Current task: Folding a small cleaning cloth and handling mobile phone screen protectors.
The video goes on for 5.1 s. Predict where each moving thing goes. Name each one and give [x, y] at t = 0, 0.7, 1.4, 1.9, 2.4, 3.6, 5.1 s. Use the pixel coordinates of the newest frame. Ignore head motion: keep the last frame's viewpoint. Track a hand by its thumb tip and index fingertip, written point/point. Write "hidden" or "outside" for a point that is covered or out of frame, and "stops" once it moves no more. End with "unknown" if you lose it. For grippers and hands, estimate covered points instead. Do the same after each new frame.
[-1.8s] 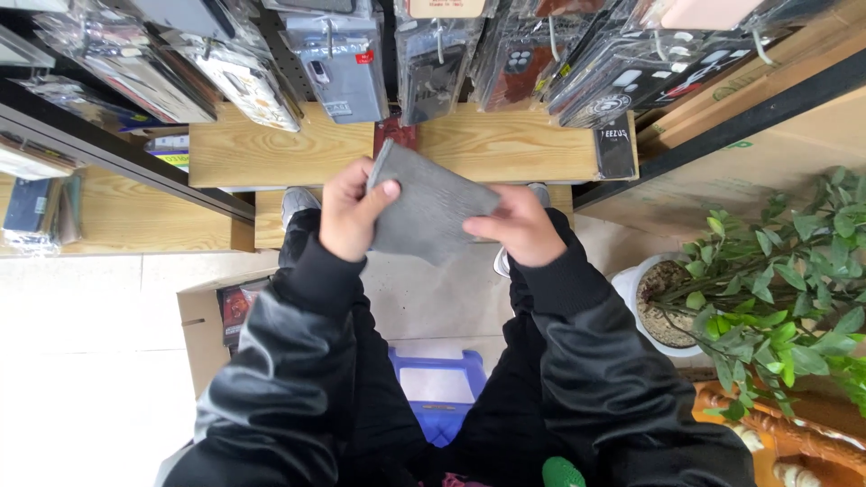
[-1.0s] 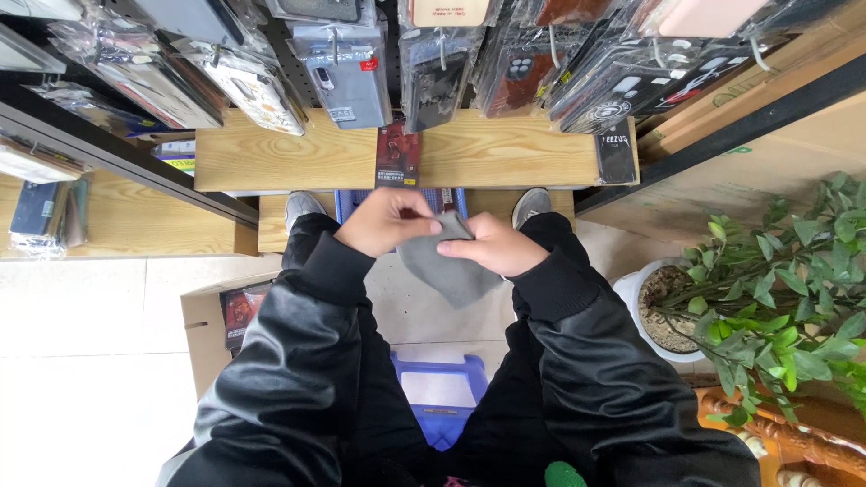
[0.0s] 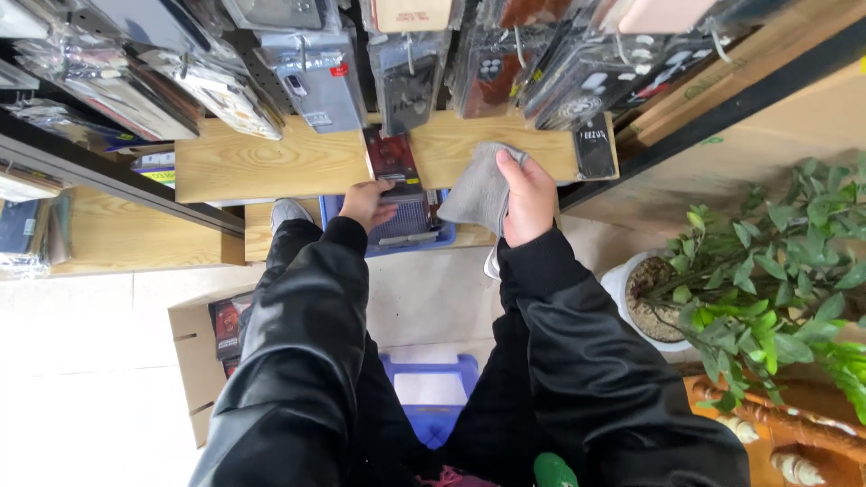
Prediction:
gray cleaning cloth: [480, 189] [550, 361] [459, 428] [422, 415] [412, 393] [399, 339] [412, 384]
red and black screen protector pack: [392, 160] outside outside outside outside [369, 313] [402, 411]
left hand: [399, 185]/[387, 187] [326, 460]/[313, 395] [388, 404]/[415, 355] [354, 372]/[423, 360] [362, 341]/[410, 320] [374, 401]/[408, 381] [381, 379]/[416, 347]
right hand: [498, 147]/[501, 146] [598, 368]/[592, 364] outside/[428, 476] outside/[367, 429] outside/[360, 413] [549, 337]/[543, 338] unknown

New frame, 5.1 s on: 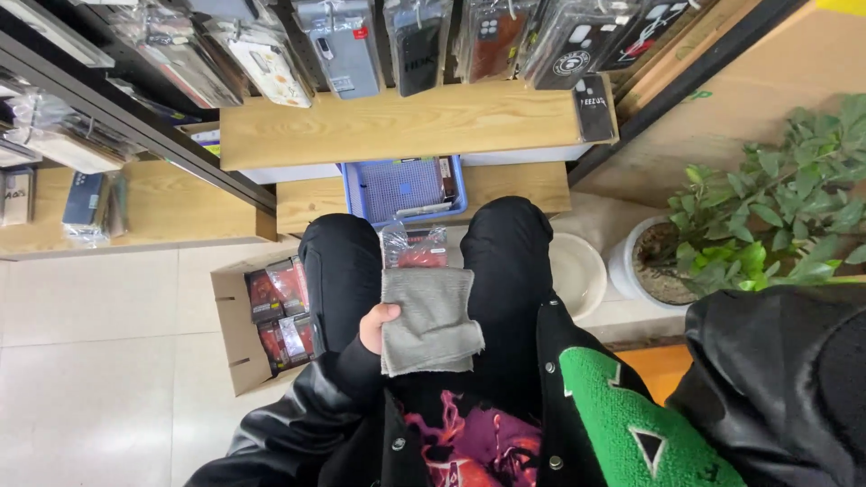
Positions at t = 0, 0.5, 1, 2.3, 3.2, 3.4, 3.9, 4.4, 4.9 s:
gray cleaning cloth: [429, 321] [439, 328] [410, 295] [386, 272] [401, 224] [407, 211] [392, 225] [393, 214] [398, 220]
red and black screen protector pack: [417, 277] [429, 286] [390, 249] [372, 223] [392, 266] [408, 276] [376, 255] [382, 262] [380, 254]
left hand: [401, 313]/[432, 291] [402, 317]/[437, 293] [376, 282]/[409, 251] [336, 215]/[382, 203] [371, 237]/[393, 212] [399, 259]/[405, 216] [363, 228]/[375, 194] [375, 253]/[376, 207] [349, 238]/[348, 196]

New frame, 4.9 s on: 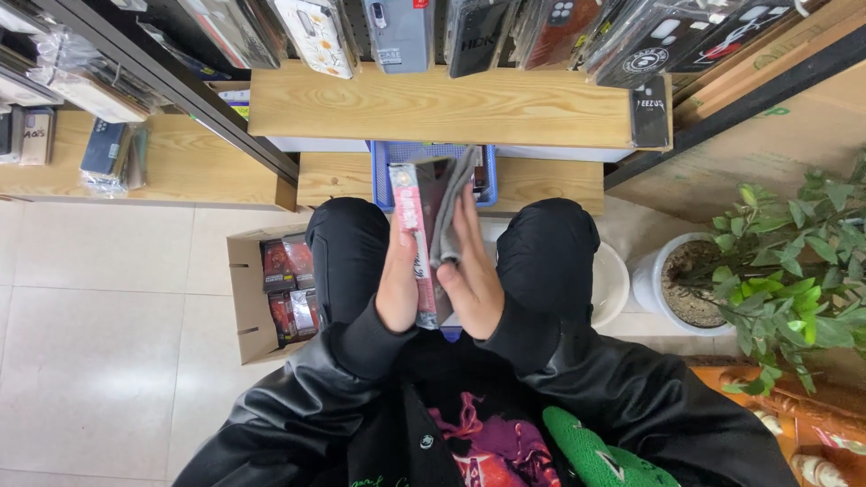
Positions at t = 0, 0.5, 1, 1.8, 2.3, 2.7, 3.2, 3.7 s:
gray cleaning cloth: [451, 210] [441, 242] [497, 204] [450, 249] [444, 272] [489, 206] [466, 230] [508, 201]
red and black screen protector pack: [425, 243] [424, 229] [455, 265] [402, 221] [383, 214] [445, 258] [424, 239] [439, 255]
left hand: [396, 223]/[396, 177] [402, 224]/[412, 183] [427, 256]/[445, 206] [407, 221]/[363, 171] [370, 212]/[325, 166] [426, 255]/[389, 200] [423, 251]/[374, 192] [412, 239]/[390, 199]
right hand: [435, 275]/[450, 203] [419, 322]/[430, 226] [512, 227]/[491, 204] [462, 273]/[447, 227] [442, 307]/[437, 255] [475, 257]/[481, 196] [469, 261]/[469, 204] [523, 226]/[511, 201]

